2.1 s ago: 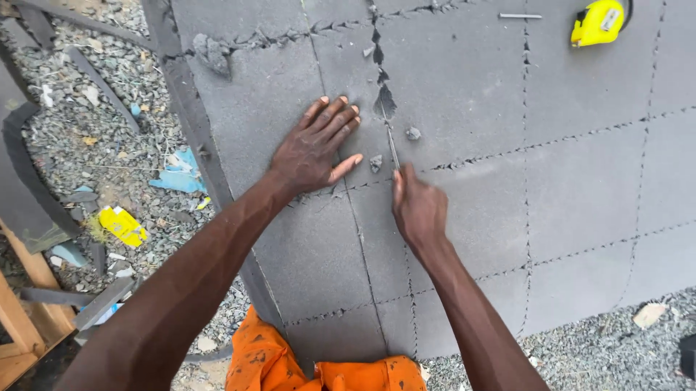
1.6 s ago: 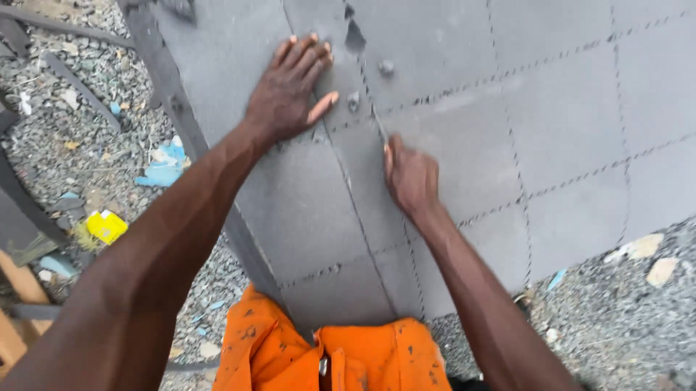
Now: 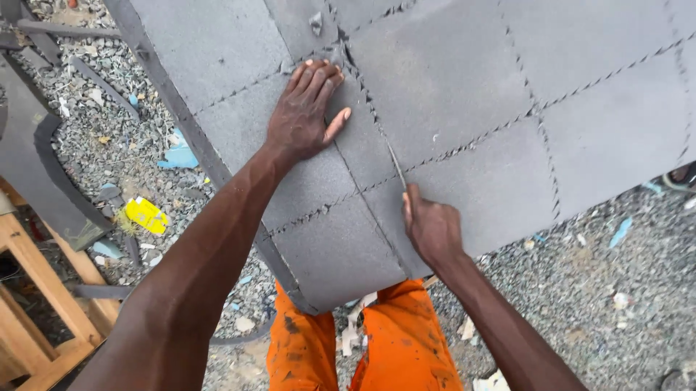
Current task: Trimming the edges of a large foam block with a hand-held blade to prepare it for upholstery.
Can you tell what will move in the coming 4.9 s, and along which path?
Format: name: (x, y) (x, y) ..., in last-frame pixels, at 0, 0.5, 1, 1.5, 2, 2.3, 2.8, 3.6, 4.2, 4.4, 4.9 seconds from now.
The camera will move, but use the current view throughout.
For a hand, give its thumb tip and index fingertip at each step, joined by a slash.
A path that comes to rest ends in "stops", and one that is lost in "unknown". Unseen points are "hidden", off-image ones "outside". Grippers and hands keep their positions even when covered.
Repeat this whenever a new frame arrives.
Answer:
long-bladed knife: (403, 185) (417, 211) (406, 191) (413, 206) (414, 201) (423, 208) (427, 220) stops
left hand: (352, 110)/(343, 74) (385, 201)/(394, 163) (383, 196)/(381, 160) (383, 195)/(382, 158) (384, 192)/(383, 158) (377, 187)/(375, 155) (375, 184)/(380, 156) (398, 213)/(397, 182) (361, 163)/(368, 129) (365, 175)/(372, 146) (376, 193)/(375, 164)
right hand: (405, 199)/(410, 200) (423, 239)/(427, 233) (411, 212)/(417, 215) (416, 228)/(421, 231) (417, 221)/(421, 226) (422, 231)/(436, 228) (380, 280)/(384, 277) (387, 321)/(386, 318) (366, 323)/(360, 319) (360, 326)/(361, 315) (342, 274)/(341, 282)

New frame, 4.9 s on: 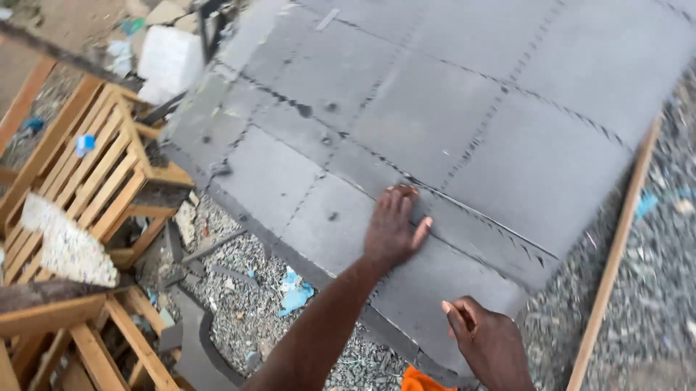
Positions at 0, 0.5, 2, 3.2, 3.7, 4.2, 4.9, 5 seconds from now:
long-bladed knife: (486, 219) (486, 219) (486, 219) (487, 211) (458, 202) (440, 193) (435, 193) (440, 195)
left hand: (431, 219)/(415, 197) (430, 221)/(416, 195) (438, 211)/(427, 188) (430, 210)/(418, 189) (425, 211)/(412, 190) (423, 213)/(411, 190) (471, 273)/(453, 237) (471, 271)/(451, 234)
right hand: (446, 309)/(453, 321) (407, 295)/(434, 319) (695, 259)/outside (531, 245)/(531, 231) (483, 222)/(489, 221) (461, 209)/(453, 201) (444, 198)/(442, 197) (444, 197)/(453, 209)

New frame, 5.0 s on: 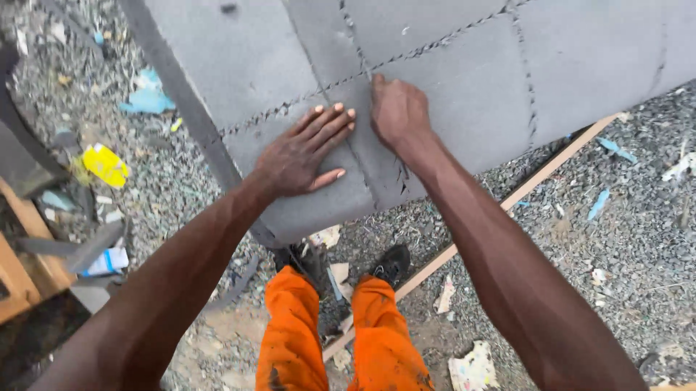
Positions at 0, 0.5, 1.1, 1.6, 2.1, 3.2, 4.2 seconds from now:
long-bladed knife: (372, 83) (392, 115) (396, 138) (406, 167) (421, 215) (442, 306) (396, 290)
left hand: (349, 171)/(356, 125) (352, 169)/(356, 123) (348, 168)/(351, 124) (349, 171)/(353, 123) (353, 169)/(355, 123) (363, 164)/(361, 121) (413, 134)/(412, 135)
right hand: (374, 86)/(373, 106) (399, 135)/(402, 126) (394, 152)/(401, 149) (404, 175)/(413, 177) (424, 230)/(428, 226) (441, 338)/(446, 322) (401, 294)/(395, 304)

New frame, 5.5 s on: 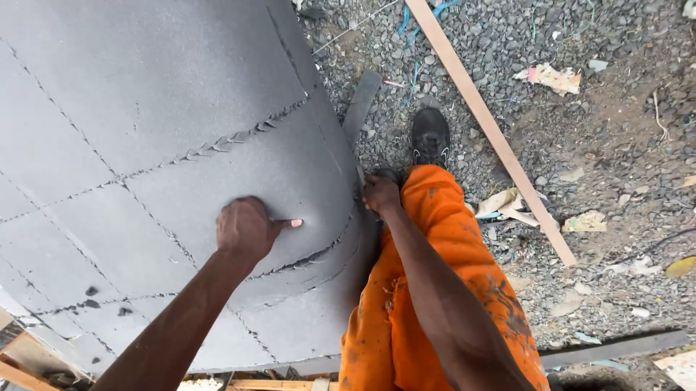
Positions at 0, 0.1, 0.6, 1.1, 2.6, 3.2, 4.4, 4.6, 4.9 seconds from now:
long-bladed knife: (363, 182) (363, 183) (365, 192) (363, 194) (380, 242) (355, 288) (374, 205) (372, 214) (373, 214)
left hand: (293, 221)/(260, 227) (297, 224)/(263, 231) (293, 223)/(266, 227) (293, 221)/(265, 222) (289, 219)/(291, 218) (320, 219)/(306, 219) (295, 217)/(286, 218) (296, 222)/(275, 221) (300, 226)/(265, 221)
right hand: (360, 185)/(356, 192) (357, 199)/(354, 190) (364, 186)/(363, 177) (364, 186)/(359, 180) (365, 229)/(367, 218) (344, 275)/(349, 257) (376, 203)/(374, 197) (370, 207)/(371, 198) (374, 213)/(376, 204)

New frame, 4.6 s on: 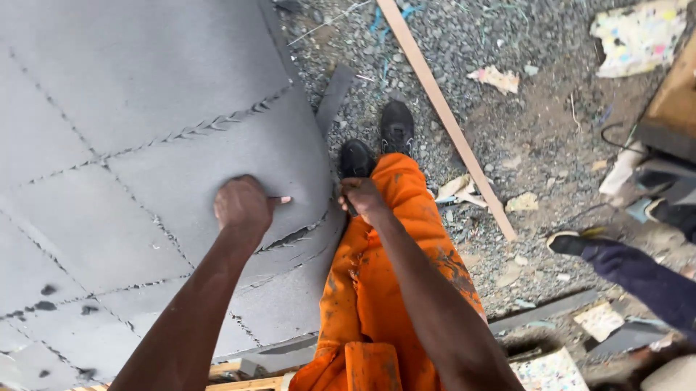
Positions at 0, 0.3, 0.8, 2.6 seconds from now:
long-bladed knife: (344, 195) (345, 196) (334, 182) hidden
left hand: (272, 203)/(251, 203) (279, 207)/(242, 203) (274, 203)/(244, 206) (75, 293)/(43, 288)
right hand: (342, 189)/(342, 181) (347, 194)/(347, 186) (336, 176)/(334, 168) unknown

